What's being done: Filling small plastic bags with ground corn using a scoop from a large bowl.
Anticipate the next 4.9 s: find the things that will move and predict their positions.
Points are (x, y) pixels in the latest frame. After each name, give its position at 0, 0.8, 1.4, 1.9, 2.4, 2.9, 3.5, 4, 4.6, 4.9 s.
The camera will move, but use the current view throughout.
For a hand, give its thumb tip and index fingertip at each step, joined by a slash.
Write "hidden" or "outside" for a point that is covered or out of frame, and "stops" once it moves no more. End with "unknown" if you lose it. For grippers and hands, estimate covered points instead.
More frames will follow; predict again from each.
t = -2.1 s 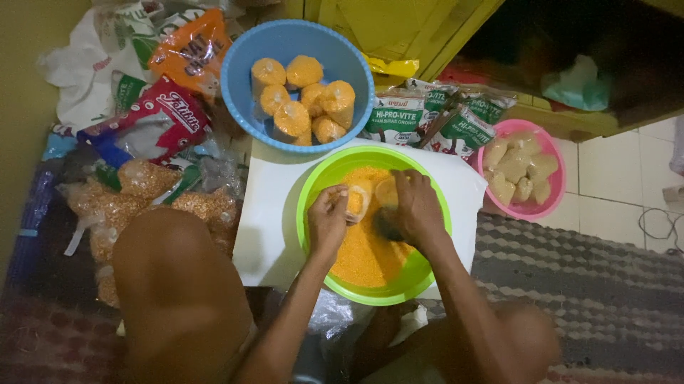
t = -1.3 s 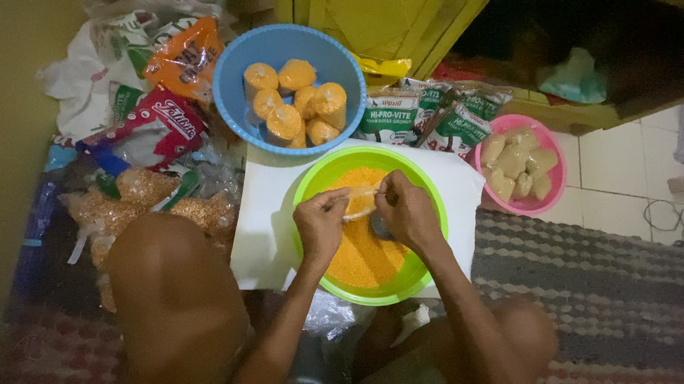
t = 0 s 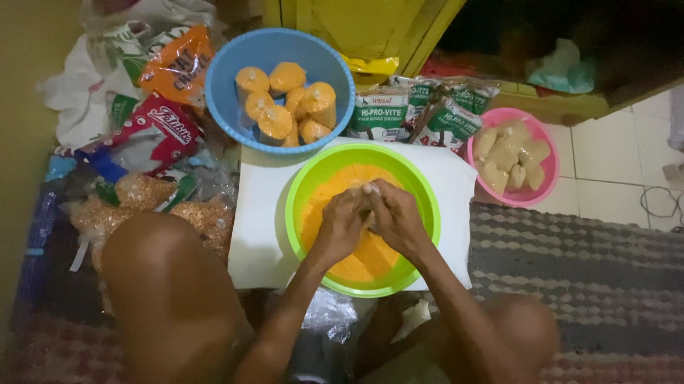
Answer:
small clear plastic bag of ground corn: (364, 209) (360, 221) (347, 222) (352, 226) (358, 243) (356, 249) (366, 244) stops
left hand: (364, 208)/(374, 202) (339, 190)/(356, 210) (312, 186)/(328, 200) (329, 184)/(335, 213) (363, 237)/(367, 240) (357, 231)/(360, 245) (361, 230)/(361, 237) (363, 222)/(367, 225) stops
right hand: (373, 185)/(369, 205) (353, 249)/(360, 207) (370, 244)/(360, 206) (375, 230)/(369, 257) (365, 234)/(379, 233) (375, 247)/(369, 211) (376, 222)/(376, 238) (379, 210)/(374, 220) (372, 226)/(364, 206) (373, 224)/(370, 214)

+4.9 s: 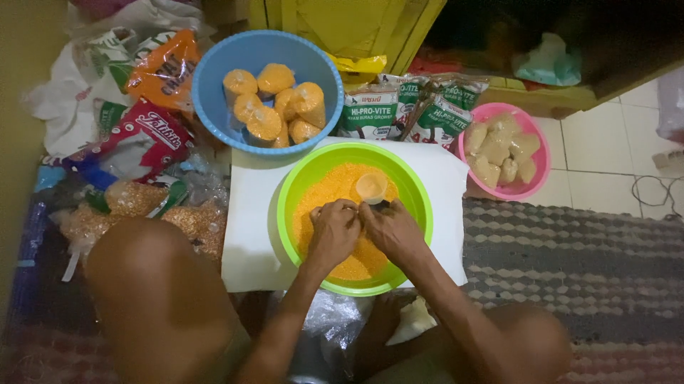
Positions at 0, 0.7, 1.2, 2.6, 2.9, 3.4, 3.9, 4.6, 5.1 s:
small clear plastic bag of ground corn: (362, 241) (352, 234) (355, 233) (345, 220) (267, 106) (231, 95) (234, 98) stops
left hand: (356, 219)/(362, 223) (352, 221)/(347, 215) (354, 223)/(354, 215) (333, 205)/(334, 201) (244, 98)/(245, 95) (204, 88)/(200, 84) (219, 111)/(212, 89) (461, 342)/(450, 328) unknown
right hand: (369, 221)/(365, 212) (367, 220)/(365, 219) (363, 220)/(363, 219) (374, 196)/(374, 198) (367, 202)/(365, 211) (373, 221)/(375, 221) (367, 285)/(368, 283) (356, 352)/(358, 339) (331, 355)/(334, 345)

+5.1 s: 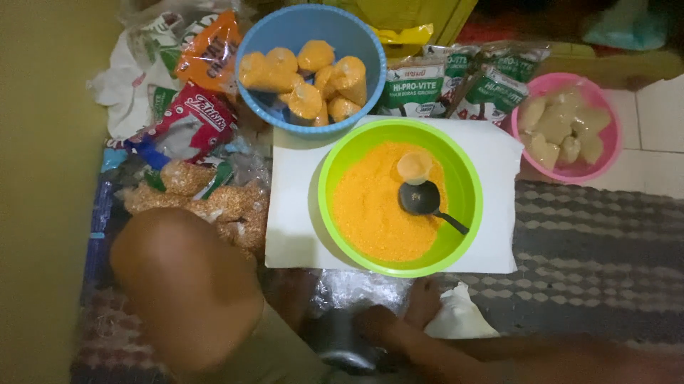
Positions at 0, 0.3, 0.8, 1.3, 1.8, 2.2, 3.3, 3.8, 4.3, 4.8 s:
small clear plastic bag: hidden hidden (399, 324) (372, 286) (386, 288) (366, 282) (370, 270) (385, 211) (380, 161) (385, 154)
right hand: (359, 337)/(362, 327) (355, 332)/(357, 325) (399, 308)/(410, 307) (420, 318)/(400, 293) (381, 309)/(404, 311) (382, 284)/(398, 300) (376, 280)/(377, 272) (399, 210)/(402, 205) (400, 166)/(400, 154) (420, 179)/(421, 184)

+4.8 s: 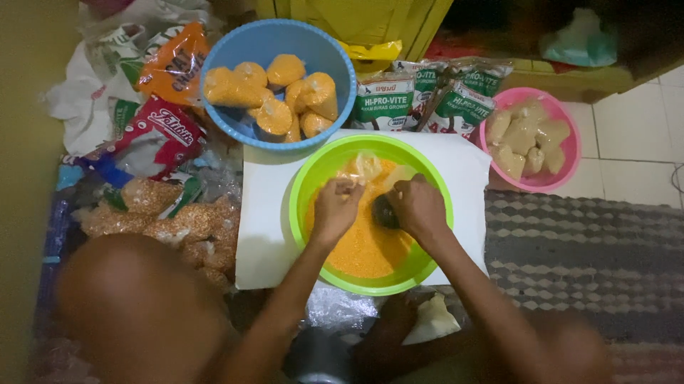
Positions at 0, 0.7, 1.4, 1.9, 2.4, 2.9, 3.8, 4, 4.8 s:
small clear plastic cup: (400, 179) (328, 215) (334, 209) (368, 225) (367, 229) (344, 217) (373, 227) stops
black plastic scoop: (386, 212) (391, 212) (371, 237) (390, 218) (379, 218) (383, 228) (388, 218) (387, 221) (401, 219)
left hand: (362, 186)/(351, 187) (315, 197)/(331, 199) (316, 184)/(328, 193) (354, 199)/(362, 212) (347, 203)/(369, 218) (325, 199)/(341, 210) (358, 213)/(366, 222) stops
right hand: (396, 192)/(396, 196) (412, 231)/(416, 237) (399, 240)/(398, 237) (419, 234)/(416, 228) (404, 242)/(402, 232) (400, 244)/(399, 239) (411, 251)/(408, 233) (407, 256)/(408, 234) (420, 249)/(421, 234)

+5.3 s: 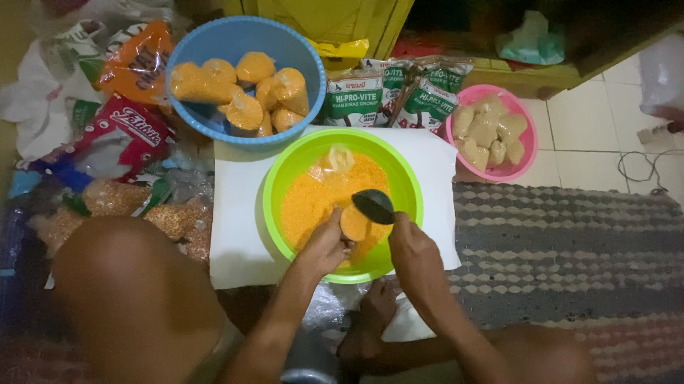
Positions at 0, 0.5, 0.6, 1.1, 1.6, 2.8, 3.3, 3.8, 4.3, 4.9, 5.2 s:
small clear plastic bag: (335, 162) (335, 162) (335, 162) (335, 162) (335, 158) (343, 207) (345, 209) (345, 210) (345, 211) (342, 210) (335, 197)
small clear plastic cup: (355, 223) (352, 222) (351, 221) (356, 217) (371, 210) (362, 211) (358, 213) (359, 214) (361, 215) (354, 207) (346, 193)
black plastic scoop: (373, 206) (384, 201) (387, 203) (367, 194) stops
left hand: (335, 204)/(352, 221) (334, 200)/(350, 221) (335, 201)/(350, 220) (339, 191)/(359, 214) (345, 159)/(322, 156) (346, 209)/(342, 207) (344, 211)/(342, 215) (348, 210)/(348, 214) (345, 210)/(345, 212) (343, 204)/(344, 201) (333, 189)/(336, 188)
right hand: (395, 232)/(396, 222) (403, 229)/(407, 216) (406, 224)/(411, 211) (357, 243)/(360, 195) (360, 228)/(372, 192) (354, 228)/(366, 194) (351, 233)/(361, 195) (347, 234)/(360, 194) (349, 232)/(359, 196) (344, 226)/(352, 178) (337, 212)/(340, 163)

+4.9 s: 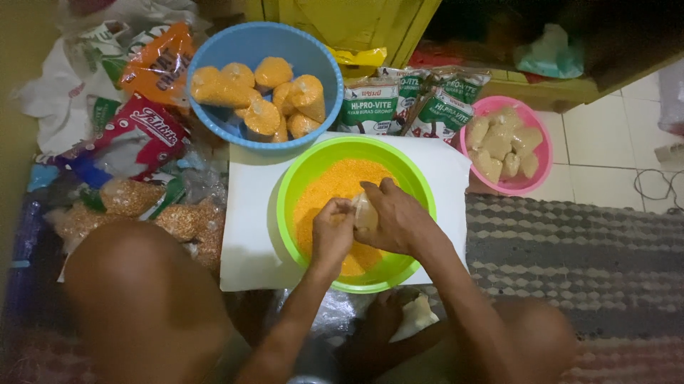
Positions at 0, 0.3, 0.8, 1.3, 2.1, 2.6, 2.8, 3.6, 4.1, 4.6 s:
small clear plastic bag: (354, 215) (347, 203) (342, 176) stops
small clear plastic cup: (366, 213) (358, 199) (371, 188) (349, 214) (319, 206) (353, 221) (362, 224) (342, 218) (329, 207) (361, 222)
black plastic scoop: (385, 203) (385, 203) (385, 203) (369, 215) (353, 229) (386, 214) (385, 216) (388, 197) (369, 230) (389, 215)
left hand: (354, 210)/(355, 207) (345, 195)/(348, 193) (333, 178)/(333, 180) (330, 186)/(353, 201) (298, 187)/(319, 196) (331, 204)/(348, 209) (340, 207)/(361, 214) (324, 204)/(341, 212) (311, 194)/(325, 203) (347, 206)/(356, 217)
right hand: (355, 232)/(365, 184) (348, 218)/(353, 169) (367, 201)/(379, 165) (337, 236)/(353, 194) (371, 233)/(374, 242) (406, 226)/(410, 232) (404, 230)/(408, 235) (407, 214)/(407, 213) (391, 235)/(391, 239) (401, 238)/(403, 228)

